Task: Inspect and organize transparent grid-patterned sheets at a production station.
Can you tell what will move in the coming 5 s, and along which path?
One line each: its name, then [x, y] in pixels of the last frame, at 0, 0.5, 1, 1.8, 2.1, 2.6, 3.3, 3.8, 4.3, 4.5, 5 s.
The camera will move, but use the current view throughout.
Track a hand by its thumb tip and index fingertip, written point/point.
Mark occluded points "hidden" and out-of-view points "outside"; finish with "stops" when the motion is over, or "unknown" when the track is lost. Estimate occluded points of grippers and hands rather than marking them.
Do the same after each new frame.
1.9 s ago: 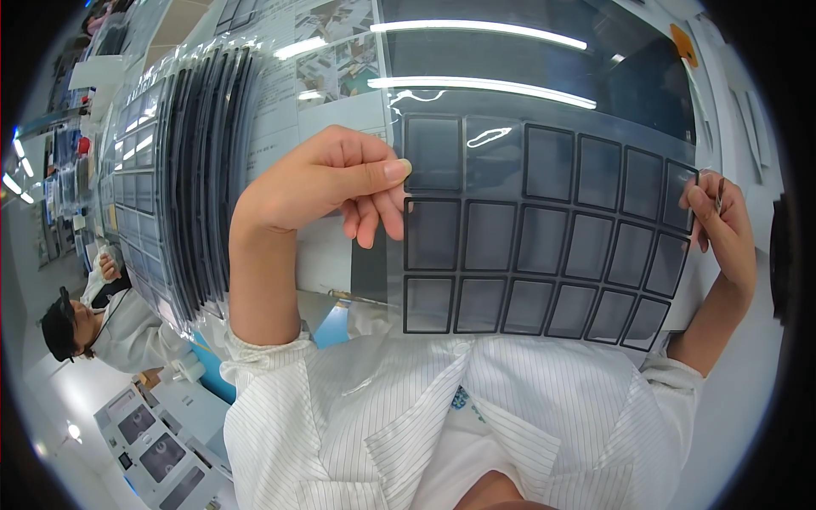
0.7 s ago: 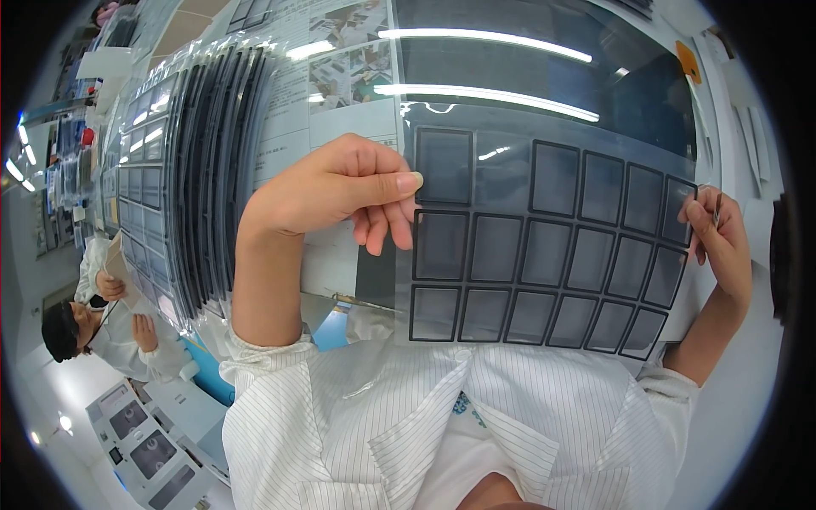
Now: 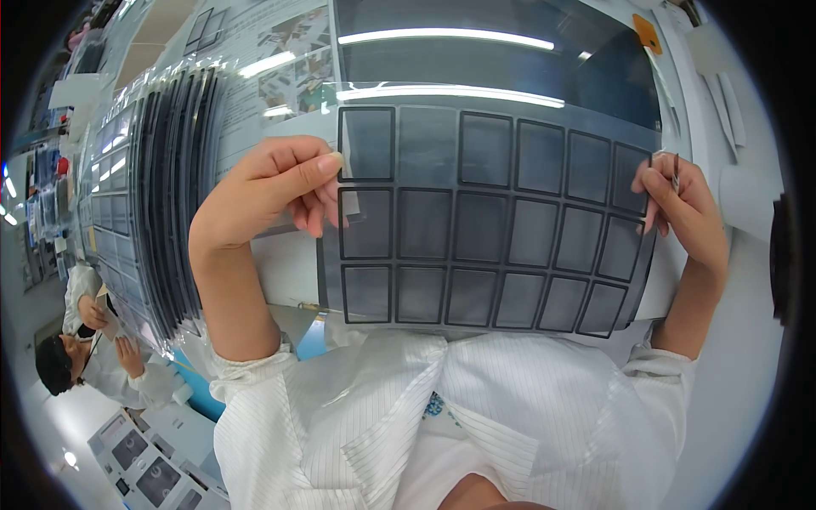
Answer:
transparent sheet with black grid frames: [507, 229] [499, 227] [492, 232] [489, 229] [489, 231] [486, 233] [483, 237] [481, 238] [476, 235] [475, 234] [475, 226]
metal tweezers: [676, 173] [674, 161] [670, 159] [664, 166] [663, 169] [661, 173] [659, 177] [655, 178] [656, 183] [657, 181] [653, 174]
left hand: [338, 159]/[331, 199] [327, 129]/[322, 170] [316, 131]/[305, 172] [325, 142]/[314, 181] [328, 141]/[313, 182] [327, 148]/[314, 187] [323, 147]/[310, 186] [319, 153]/[305, 191] [313, 152]/[299, 190] [311, 153]/[299, 190] [309, 146]/[298, 185]
right hand: [644, 168]/[651, 188] [646, 151]/[649, 192] [642, 154]/[651, 195] [636, 159]/[647, 201] [635, 163]/[645, 202] [635, 163]/[646, 208] [631, 163]/[646, 209] [626, 169]/[641, 211] [627, 178]/[631, 208] [631, 179]/[629, 211] [626, 164]/[626, 203]

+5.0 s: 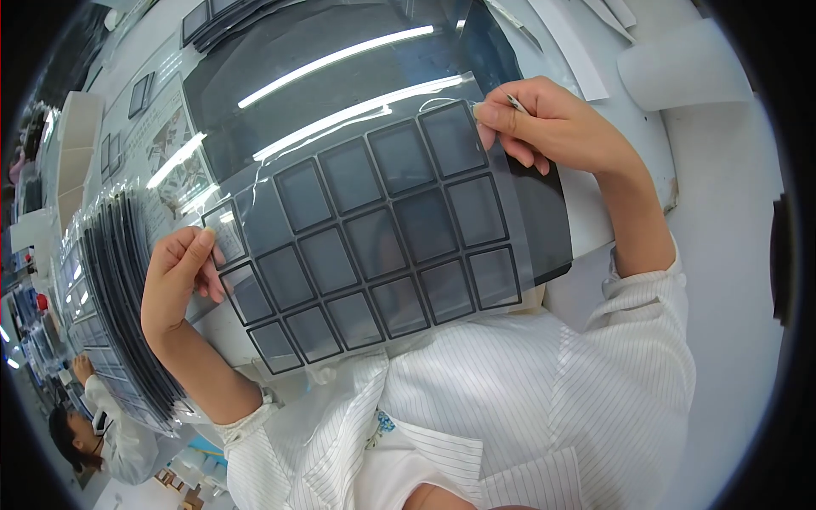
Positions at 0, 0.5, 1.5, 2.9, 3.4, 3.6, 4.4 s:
transparent sheet with black grid frames: [348, 244] [336, 246] [337, 242] [331, 198] [334, 197] stops
metal tweezers: [518, 105] [520, 96] [524, 108] [522, 78] [525, 79] [523, 80] [532, 72]
left hand: [206, 229]/[212, 263] [193, 233]/[199, 266] [190, 233]/[200, 266] [186, 234]/[195, 253] [188, 233]/[198, 254] [186, 235]/[196, 255] [197, 235]/[204, 257]
right hand: [479, 111]/[504, 149] [483, 106]/[508, 146] [487, 115]/[503, 149] [478, 87]/[493, 108] [481, 88]/[495, 111] [480, 87]/[493, 111] [487, 80]/[499, 105]

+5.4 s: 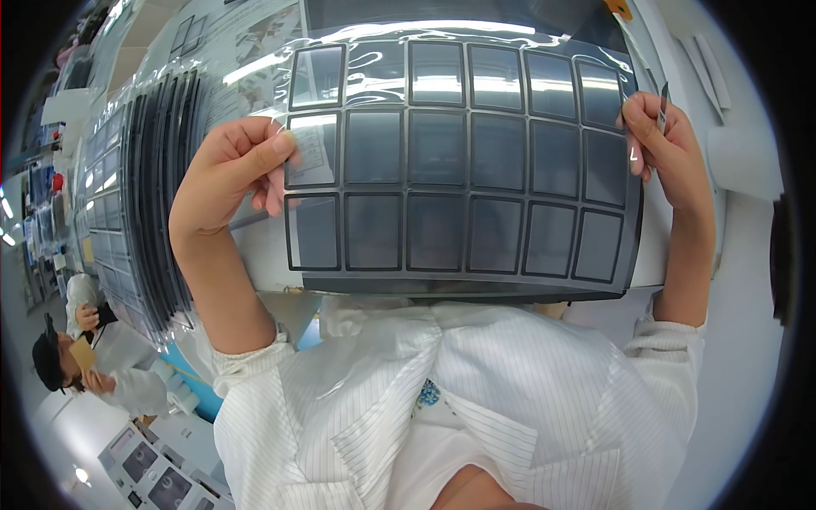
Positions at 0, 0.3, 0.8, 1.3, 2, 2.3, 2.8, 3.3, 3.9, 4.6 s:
transparent sheet with black grid frames: [467, 152] [470, 150] [486, 153] [487, 152] [490, 150] [489, 153] [494, 141] [493, 138] [503, 142] [499, 146]
metal tweezers: [663, 112] [665, 110] [673, 106] [673, 105] [676, 106] [677, 105] [680, 106] [680, 105] [683, 106] [676, 103]
left hand: [289, 135]/[290, 162] [294, 134]/[290, 163] [320, 142]/[310, 172] [325, 140]/[313, 171] [327, 140]/[314, 171] [327, 148]/[315, 175] [313, 119]/[307, 163] [303, 109]/[303, 158] [315, 119]/[314, 172] [329, 127]/[324, 176]
right hand: [627, 100]/[624, 125] [632, 100]/[633, 131] [643, 92]/[646, 127] [645, 95]/[640, 123] [648, 95]/[642, 125] [648, 95]/[643, 125] [652, 99]/[643, 121] [653, 98]/[644, 122] [657, 100]/[641, 112] [651, 98]/[641, 118]

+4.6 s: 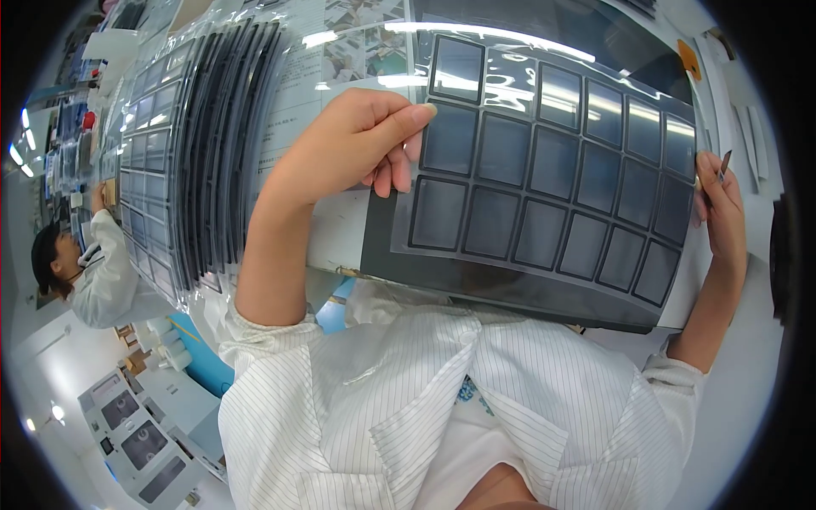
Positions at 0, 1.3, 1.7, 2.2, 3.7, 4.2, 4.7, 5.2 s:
left hand: [428, 112]/[410, 159] [454, 147]/[394, 100] [433, 160]/[398, 88] [431, 132]/[404, 113] [415, 162]/[389, 161] [400, 190]/[421, 165] stops

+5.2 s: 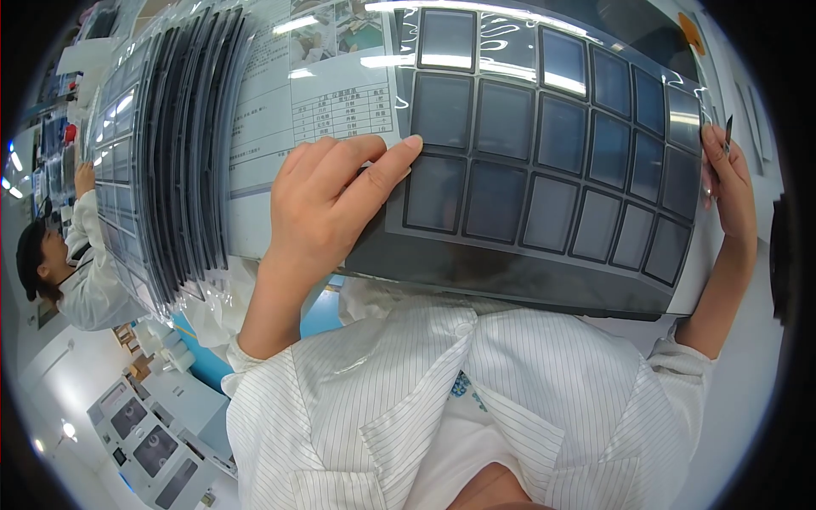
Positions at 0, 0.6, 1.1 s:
left hand: [383, 182]/[410, 149] [390, 171]/[387, 153] [407, 145]/[384, 140]

